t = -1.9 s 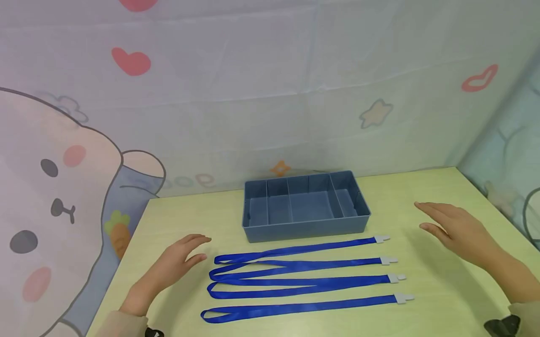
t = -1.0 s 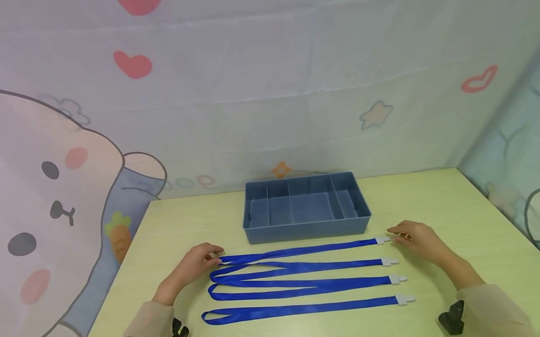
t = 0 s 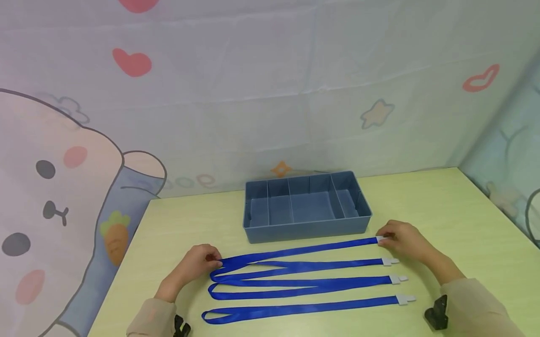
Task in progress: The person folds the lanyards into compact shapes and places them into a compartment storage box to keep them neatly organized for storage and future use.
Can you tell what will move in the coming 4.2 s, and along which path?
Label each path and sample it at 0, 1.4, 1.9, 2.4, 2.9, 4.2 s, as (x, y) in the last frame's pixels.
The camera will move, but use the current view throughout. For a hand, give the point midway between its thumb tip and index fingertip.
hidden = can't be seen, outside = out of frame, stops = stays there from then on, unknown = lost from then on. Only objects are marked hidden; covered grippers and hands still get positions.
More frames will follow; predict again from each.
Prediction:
blue lanyard with white clip: (300, 250) (305, 247) (305, 244) (305, 243) (305, 242) (309, 234)
left hand: (223, 257) (222, 247) (221, 242) (218, 244) (218, 241) (214, 235)
right hand: (369, 236) (379, 234) (382, 234) (383, 233) (383, 233) (396, 225)

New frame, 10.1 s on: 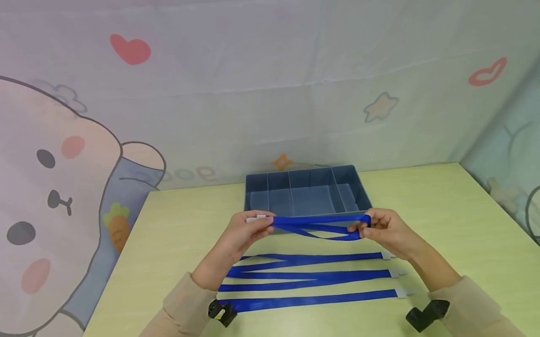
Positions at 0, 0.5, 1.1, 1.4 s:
right hand: (356, 226) (356, 214) (358, 221) (356, 220)

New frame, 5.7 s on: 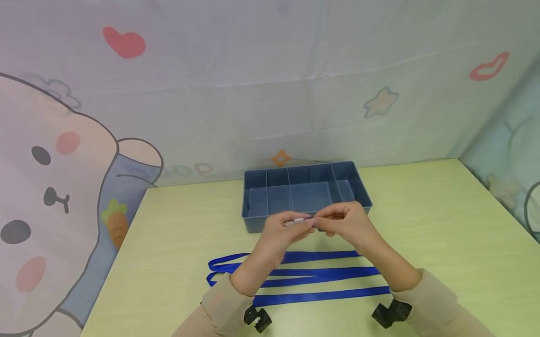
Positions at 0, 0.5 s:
blue lanyard with white clip: (310, 220) (321, 225)
right hand: (310, 217) (327, 215)

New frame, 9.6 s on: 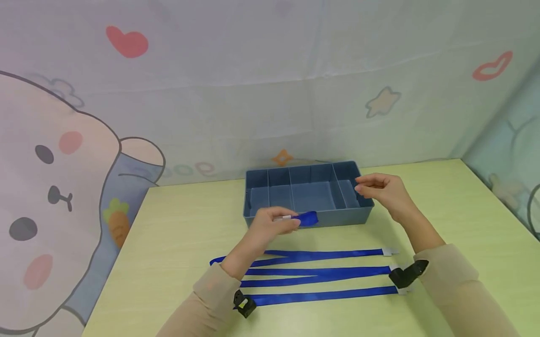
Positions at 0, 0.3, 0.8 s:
blue lanyard with white clip: (304, 219) (298, 217) (287, 212)
left hand: (296, 216) (289, 215) (279, 211)

